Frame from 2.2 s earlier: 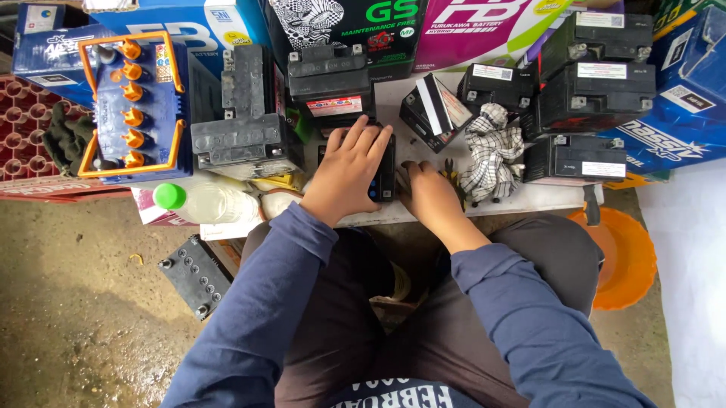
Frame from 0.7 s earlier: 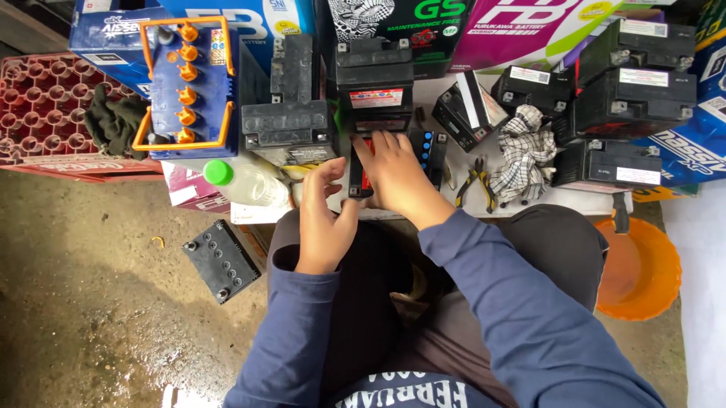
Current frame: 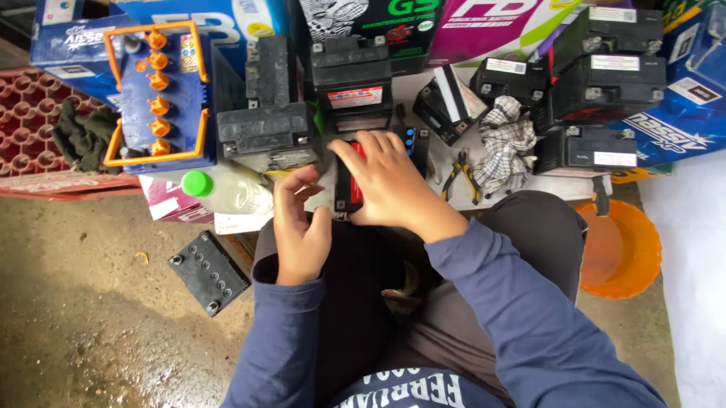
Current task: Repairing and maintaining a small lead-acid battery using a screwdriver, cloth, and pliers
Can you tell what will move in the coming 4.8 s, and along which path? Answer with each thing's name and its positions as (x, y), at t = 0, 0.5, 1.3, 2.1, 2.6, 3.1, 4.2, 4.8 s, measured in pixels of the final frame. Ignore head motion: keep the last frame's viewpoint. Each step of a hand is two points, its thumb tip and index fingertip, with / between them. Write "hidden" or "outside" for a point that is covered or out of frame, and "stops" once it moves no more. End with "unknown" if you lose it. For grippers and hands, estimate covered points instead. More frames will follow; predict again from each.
small black battery with red top label: (355, 179) (421, 154) (439, 151) (444, 159) (444, 159) (444, 159) (444, 159) (442, 167)
yellow and black handled pliers: (461, 173) (461, 173) (461, 173) (465, 169) (485, 177) (452, 225) (481, 238) (478, 209)
left hand: (324, 213)/(314, 167) (424, 210)/(384, 131) (433, 198)/(395, 136) (435, 204)/(386, 133) (387, 209)/(356, 166) (436, 254)/(441, 229) (431, 232)/(393, 185) (438, 203)/(406, 149)
right hand: (358, 215)/(335, 142) (397, 198)/(400, 102) (454, 190)/(481, 126) (446, 187)/(455, 172) (484, 199)/(489, 172) (478, 257)/(473, 223) (482, 227)/(485, 218) (482, 200)/(483, 197)

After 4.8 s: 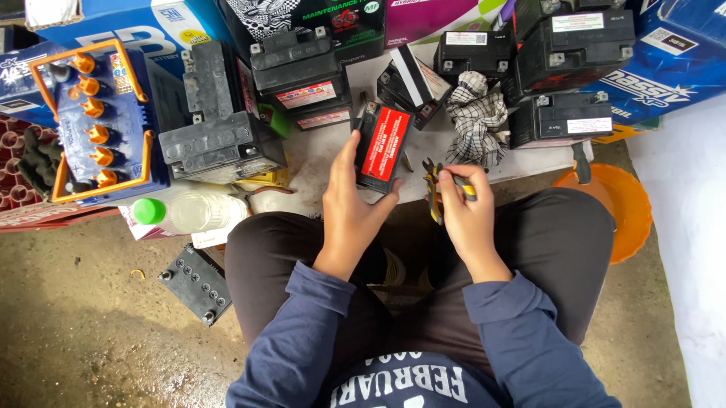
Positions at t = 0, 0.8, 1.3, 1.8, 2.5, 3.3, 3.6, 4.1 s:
small black battery with red top label: (381, 147) (322, 152) (320, 162) (319, 165) stops
yellow and black handled pliers: (440, 185) (441, 176) (417, 166) (411, 169) (400, 168) stops
black and white battery cover strip: (412, 75) (412, 75) (412, 75) (412, 75) (405, 68) (380, 154) (361, 170) (377, 170)
left hand: (397, 184)/(352, 132) (349, 182)/(274, 148) (348, 183)/(288, 153) (345, 187)/(300, 154) (352, 200)/(285, 159) (368, 189)/(352, 158) (363, 187)/(353, 163) (369, 184)/(362, 155)
right hand: (445, 175)/(447, 172) (432, 171)/(431, 165) (402, 179)/(406, 163) (404, 169)/(411, 149) (413, 92)/(415, 88) (410, 176)/(405, 171) (385, 194)/(385, 186) (382, 177)/(387, 164)

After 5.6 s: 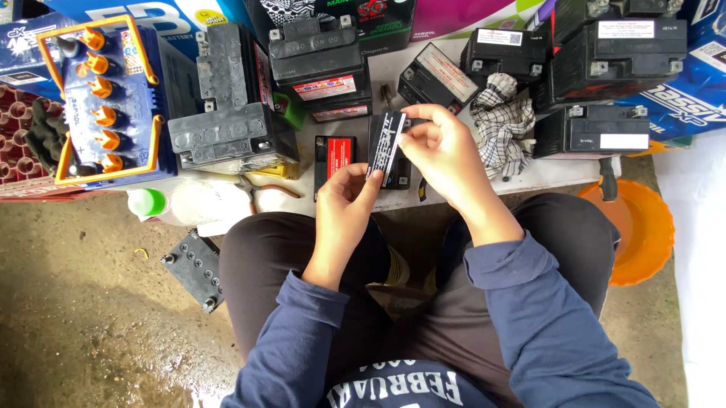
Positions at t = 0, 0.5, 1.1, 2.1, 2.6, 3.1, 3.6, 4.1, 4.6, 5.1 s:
left hand: (379, 176)/(375, 170) (379, 180)/(375, 175) (380, 179)/(374, 176) (390, 180)/(383, 154) (385, 180)/(389, 156) (386, 179)/(368, 146) (387, 175)/(373, 152) (387, 177)/(375, 154) (388, 175)/(365, 141) (391, 177)/(384, 144)
right hand: (402, 142)/(405, 115) (402, 145)/(398, 119) (403, 148)/(396, 120) (401, 147)/(396, 124) (396, 151)/(393, 119) (396, 151)/(395, 119) (396, 141)/(394, 122) (401, 136)/(396, 121) (399, 137)/(397, 119) (397, 138)/(387, 124)

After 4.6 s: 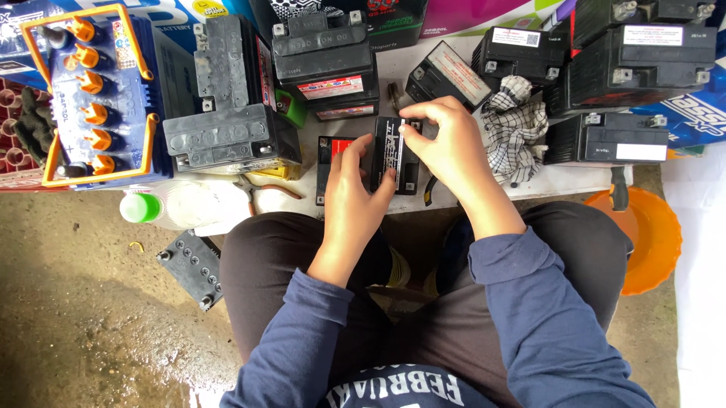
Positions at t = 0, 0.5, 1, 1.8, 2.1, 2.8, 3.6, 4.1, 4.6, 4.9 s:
left hand: (393, 172)/(369, 135) (395, 173)/(389, 139) (395, 177)/(389, 140) (393, 178)/(387, 134) (392, 178)/(393, 136) (392, 177)/(394, 142) (392, 179)/(388, 144) (391, 188)/(389, 145) (388, 181)/(387, 141) (388, 181)/(390, 141)
right hand: (405, 131)/(403, 112) (403, 132)/(392, 118) (402, 131)/(395, 119) (433, 125)/(404, 107) (434, 133)/(399, 122) (433, 149)/(398, 124) (416, 135)/(386, 115) (411, 141)/(388, 113) (401, 144)/(393, 110) (438, 125)/(438, 81)

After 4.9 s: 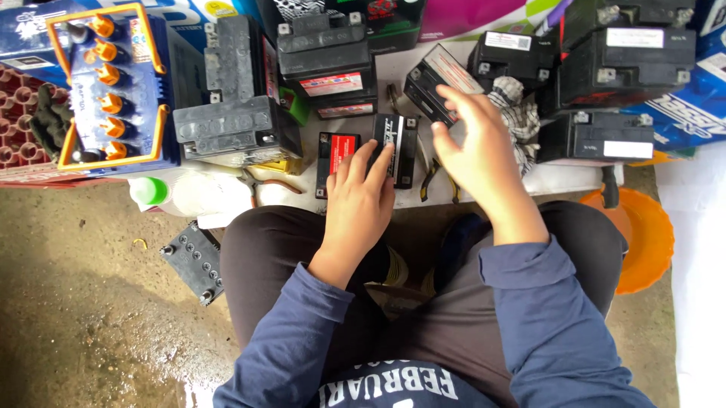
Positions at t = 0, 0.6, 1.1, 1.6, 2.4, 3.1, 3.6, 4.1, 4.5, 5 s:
small black battery with red top label: (337, 163) (337, 163) (337, 163) (337, 163) (334, 165) (392, 157) (416, 160) stops
yellow and black handled pliers: (436, 172) (436, 172) (436, 172) (453, 198) (476, 213) (486, 281) hidden hidden hidden hidden
left hand: (389, 181)/(392, 144) (397, 174)/(403, 127) (407, 196)/(397, 156) (364, 213)/(337, 170) (357, 195)/(300, 143) (404, 197)/(333, 137) (426, 208)/(380, 165) stops
right hand: (437, 129)/(438, 88) (472, 174)/(472, 166) (484, 192)/(488, 185) (449, 191)/(453, 168) (482, 175)/(488, 160) (505, 167)/(501, 159) (434, 230)/(440, 198) (439, 232)/(438, 213) (447, 228)/(436, 210) (435, 226)/(428, 211)

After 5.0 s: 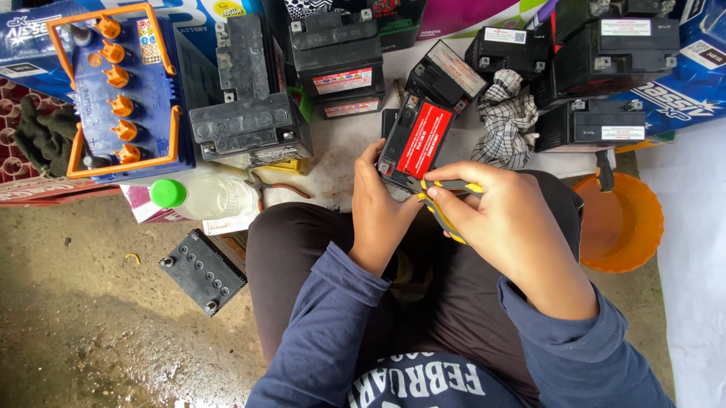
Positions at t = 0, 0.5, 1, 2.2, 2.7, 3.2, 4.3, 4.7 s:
yellow and black handled pliers: (440, 197) (421, 190) (432, 203) (439, 230) (449, 187) (436, 191) (405, 200) (409, 216)
left hand: (426, 191)/(379, 141) (419, 186)/(378, 142) (420, 189)/(378, 141) (425, 252)/(432, 233) (388, 199)/(359, 165) (404, 203)/(373, 158) (408, 200)/(379, 155) (412, 200)/(379, 158)
right hand: (439, 199)/(430, 186) (420, 197)/(415, 179) (432, 208)/(428, 186) (442, 216)/(434, 207) (464, 162)/(447, 167) (438, 173)/(429, 171) (407, 190)/(416, 179) (403, 198)/(412, 193)

